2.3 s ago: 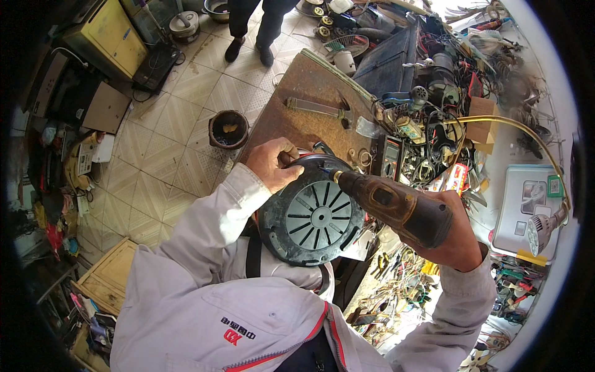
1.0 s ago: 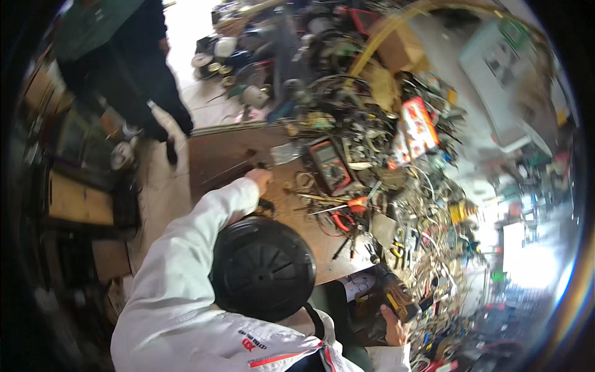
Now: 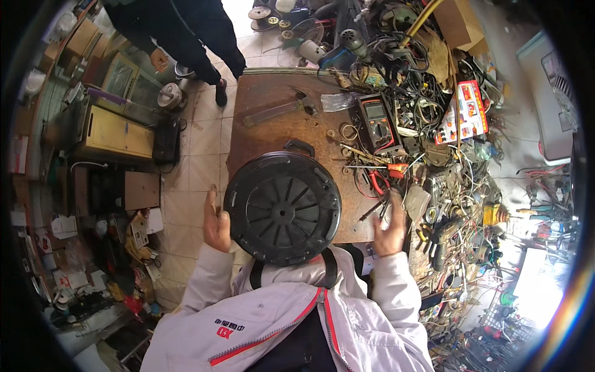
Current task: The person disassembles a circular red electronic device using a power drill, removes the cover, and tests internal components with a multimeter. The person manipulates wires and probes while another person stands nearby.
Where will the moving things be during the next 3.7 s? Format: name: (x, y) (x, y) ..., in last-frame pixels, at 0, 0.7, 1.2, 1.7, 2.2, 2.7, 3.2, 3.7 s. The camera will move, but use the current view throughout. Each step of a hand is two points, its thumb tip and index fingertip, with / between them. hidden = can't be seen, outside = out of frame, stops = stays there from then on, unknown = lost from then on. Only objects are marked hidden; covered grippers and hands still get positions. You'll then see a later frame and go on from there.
round black plastic cover: (283, 210) (283, 209) (423, 151) (426, 182) (423, 177) stops
steel electric pot with red base: (283, 203) (283, 203) (283, 203) (280, 208) (283, 206) (286, 207) (287, 188) (297, 191)
left hand: (225, 211)/(213, 186) (236, 217)/(224, 189) (191, 187)/(191, 172) (222, 203)/(232, 196) (221, 200)/(230, 196) (230, 186)/(239, 181) (244, 140)/(253, 145) (234, 131)/(240, 136)
right hand: (372, 215)/(392, 192) (326, 197)/(340, 170) (458, 180)/(454, 173) (452, 200)/(450, 198) (447, 208)/(444, 206) (326, 241)/(328, 227) (310, 241)/(317, 224) (295, 242)/(313, 218)

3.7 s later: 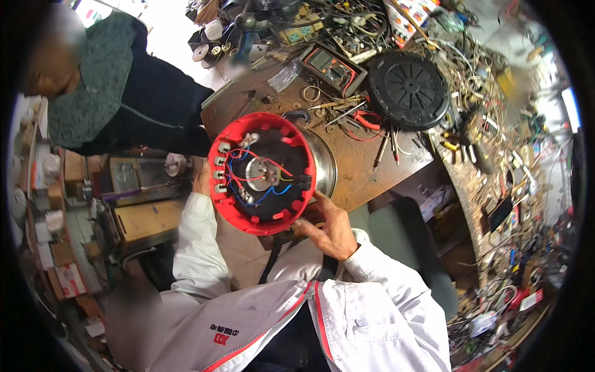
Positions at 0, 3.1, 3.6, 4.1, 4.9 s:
steel electric pot with red base: (265, 173) hidden hidden (266, 173) (279, 173)
beige power cord with plug: hidden (512, 235) (457, 265) (446, 234) (443, 236)
right hand: (300, 223)/(310, 190) (457, 163)/(453, 178) (449, 264)/(449, 270) (459, 234)/(454, 229) (471, 219)/(467, 210)

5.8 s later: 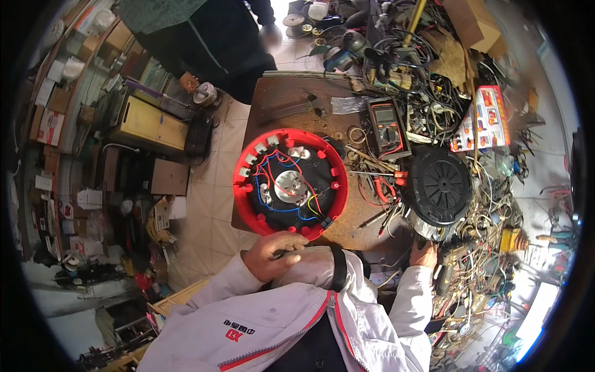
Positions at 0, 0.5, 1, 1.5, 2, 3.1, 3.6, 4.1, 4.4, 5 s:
beige power cord with plug: (395, 277) (399, 273) (396, 296) (390, 310) (389, 268) (345, 241) (345, 242) (346, 241) (345, 238) (344, 235)
left hand: (298, 257)/(305, 243) (235, 203)/(234, 195) (230, 188)/(230, 180) (234, 182)/(235, 176) (232, 182)/(236, 177) (260, 199)/(260, 185) (316, 225)/(326, 213) (318, 224)/(326, 216) (319, 225)/(327, 218) (325, 224)/(328, 219)
right hand: (417, 241)/(428, 243) (424, 249)/(429, 244) (433, 248)/(433, 244) (430, 259)/(430, 256) (392, 267)/(391, 259) (345, 237)/(338, 246) (343, 237)/(336, 247) (342, 236)/(335, 241) (342, 233)/(336, 240) (341, 231)/(338, 236)

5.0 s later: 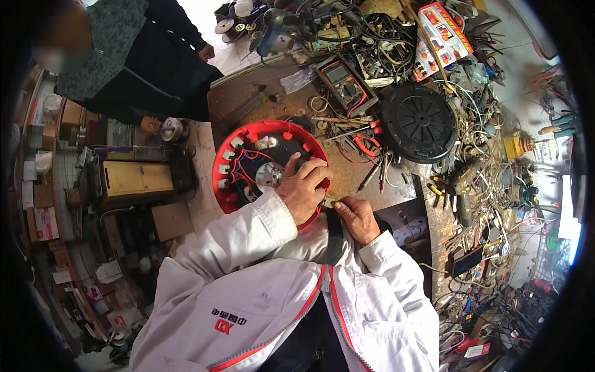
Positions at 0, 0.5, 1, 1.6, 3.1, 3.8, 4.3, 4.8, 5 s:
steel electric pot with red base: (270, 175) (271, 176) (264, 176) (250, 173) (246, 168) (247, 166) (242, 170) stops
beige power cord with plug: (337, 206) (340, 209) (340, 210) (344, 257) (349, 254) (357, 259) (348, 256) (343, 258) (345, 261)
left hand: (316, 203)/(317, 196) (305, 210)/(301, 196) (239, 206)/(219, 179) (239, 212)/(225, 183) (226, 207)/(235, 153) (228, 186)/(236, 139) (225, 215)/(226, 174) (229, 213)/(225, 171) (226, 215)/(221, 171)
right hand: (336, 203)/(336, 209) (344, 202)/(342, 211) (369, 202)/(368, 204) (382, 205)/(380, 208) (383, 212)/(384, 212) (388, 216)/(389, 216) (384, 212)/(386, 212) (380, 210)/(383, 206) (384, 209)/(385, 207)

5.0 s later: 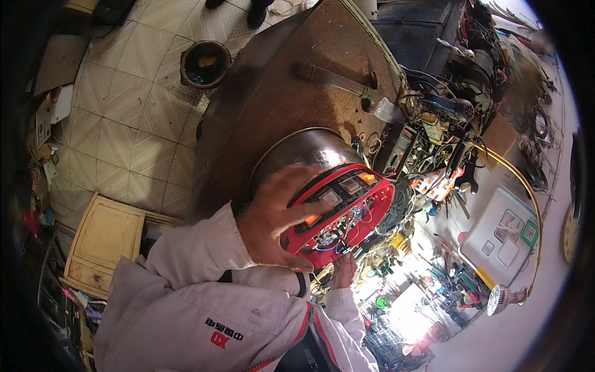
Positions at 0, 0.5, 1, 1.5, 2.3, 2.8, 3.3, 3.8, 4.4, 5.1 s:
steel electric pot with red base: (329, 205) (329, 209) (339, 216) (342, 223) (333, 215) (321, 206) (307, 193) (323, 206) (331, 215) (334, 212)
beige power cord with plug: (319, 285) (320, 285) (319, 282) (317, 280) (344, 250) (339, 249) (362, 254) (316, 278) stops
left hand: (309, 268)/(331, 205) (306, 272)/(322, 207) (348, 235)/(367, 172) (303, 189)/(304, 155) (295, 199)/(298, 163) (281, 188)/(287, 165) (259, 167)/(263, 147) (281, 179)/(282, 156) (298, 181)/(298, 164) (259, 234)/(259, 206)
right hand: (348, 253)/(343, 247) (348, 252)/(343, 252) (347, 250)/(340, 248) (344, 250)/(339, 243) (328, 243)/(338, 228) (324, 243)/(334, 231) (349, 247)/(357, 238) (402, 199)/(413, 195) (365, 241)/(345, 232) (401, 186)/(386, 171)

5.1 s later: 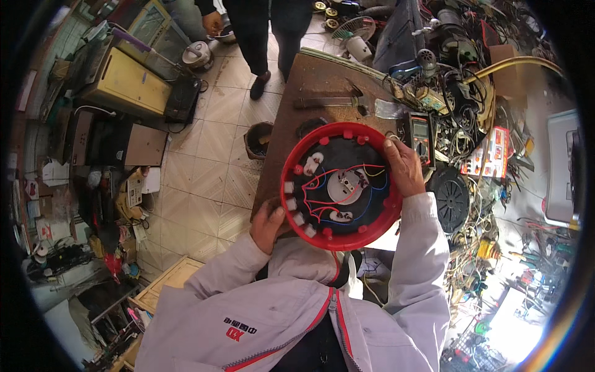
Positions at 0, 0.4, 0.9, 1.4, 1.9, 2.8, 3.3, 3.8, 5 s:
steel electric pot with red base: (341, 186) (340, 189) (314, 192) (302, 182) (323, 187) (339, 192) stops
beige power cord with plug: (372, 291) (372, 291) (391, 296) stops
red-handled pliers: (407, 196) (407, 196) (407, 196) (410, 196) (403, 186) (467, 254) (337, 261) (306, 238) (301, 235)
left hand: (279, 207)/(286, 197) (281, 213)/(281, 203) (259, 171)/(267, 168) (248, 161)/(259, 158) (266, 166)/(276, 164) (273, 181)/(290, 180) (292, 201)/(284, 174) (293, 229)/(282, 210) (291, 226)/(283, 212)
right hand: (388, 143)/(384, 145) (395, 151)/(391, 149) (358, 260)/(356, 261) (392, 205)/(396, 200) (402, 193)/(406, 188) (468, 258)/(469, 241) (345, 267)/(341, 262) (316, 260)/(325, 259) (305, 252)/(317, 255)

